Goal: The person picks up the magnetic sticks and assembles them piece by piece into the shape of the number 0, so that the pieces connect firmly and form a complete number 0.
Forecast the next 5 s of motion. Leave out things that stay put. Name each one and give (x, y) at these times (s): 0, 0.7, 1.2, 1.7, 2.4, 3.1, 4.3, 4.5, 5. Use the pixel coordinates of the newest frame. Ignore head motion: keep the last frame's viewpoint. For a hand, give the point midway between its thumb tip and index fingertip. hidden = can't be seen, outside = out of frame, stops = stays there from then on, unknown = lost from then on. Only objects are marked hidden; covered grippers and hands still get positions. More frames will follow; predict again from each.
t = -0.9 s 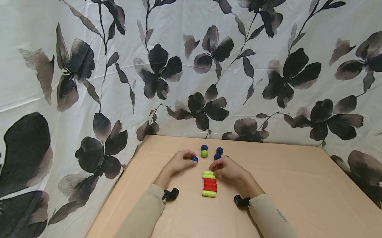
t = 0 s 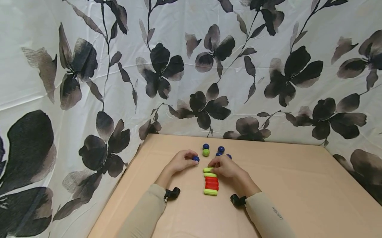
yellow-green magnetic stick: (209, 170) (207, 162) stops
right hand: (208, 170) (207, 163) (207, 163) (217, 155) (216, 155) (214, 157) (215, 164) stops

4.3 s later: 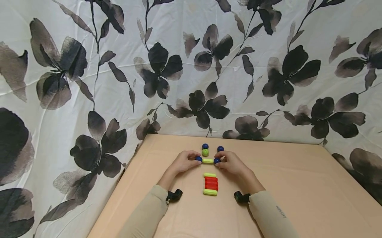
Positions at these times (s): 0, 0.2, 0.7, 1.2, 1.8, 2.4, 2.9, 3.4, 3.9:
yellow-green magnetic stick: (209, 175) (209, 175) (209, 175) (209, 175) (212, 173) (215, 174) (219, 173) stops
right hand: (214, 162) (215, 161) (214, 162) (209, 171) (209, 172) (210, 176) (213, 174) (214, 170) (216, 160)

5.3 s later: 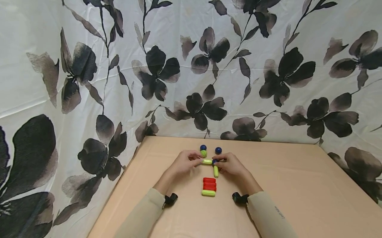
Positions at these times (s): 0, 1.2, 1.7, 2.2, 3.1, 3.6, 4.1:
red magnetic stick: (209, 180) (211, 181) (206, 169) (197, 170) stops
left hand: (202, 160) (212, 183) (205, 169) (199, 169) (200, 166) (199, 160) (200, 160)

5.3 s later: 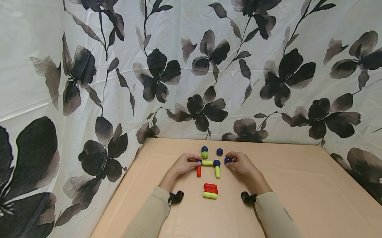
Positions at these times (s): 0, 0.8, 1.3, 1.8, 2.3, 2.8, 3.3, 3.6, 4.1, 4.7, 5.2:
blue magnetic ball: (228, 161) (220, 172) (219, 179) stops
left hand: (200, 162) (200, 161) (200, 161) (200, 161) (200, 161) (200, 161) (200, 161) (200, 161) (202, 152) (208, 154) (207, 154)
right hand: (225, 161) (218, 174) (215, 180) (214, 179) (215, 179) (214, 176) (216, 159) stops

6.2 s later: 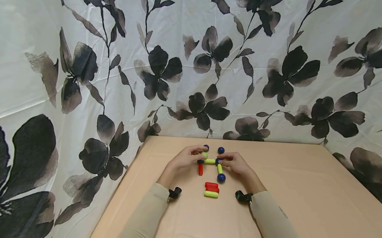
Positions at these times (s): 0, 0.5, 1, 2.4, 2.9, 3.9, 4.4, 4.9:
green magnetic ball: (204, 155) (200, 174) stops
left hand: (206, 155) (201, 175) (203, 179) (203, 181) (202, 180) (203, 167) (202, 159) (202, 159)
right hand: (218, 160) (218, 160) (218, 160) (218, 160) (218, 160) (218, 160) (217, 158) (209, 179)

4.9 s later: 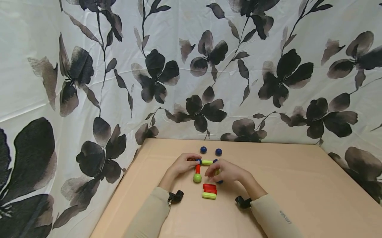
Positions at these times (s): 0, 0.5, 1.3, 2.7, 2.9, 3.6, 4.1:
red magnetic stick: (209, 187) (208, 184) (212, 170) (220, 187) stops
right hand: (207, 180) (205, 185) (208, 171) (217, 193) (217, 193) (215, 170) (215, 173)

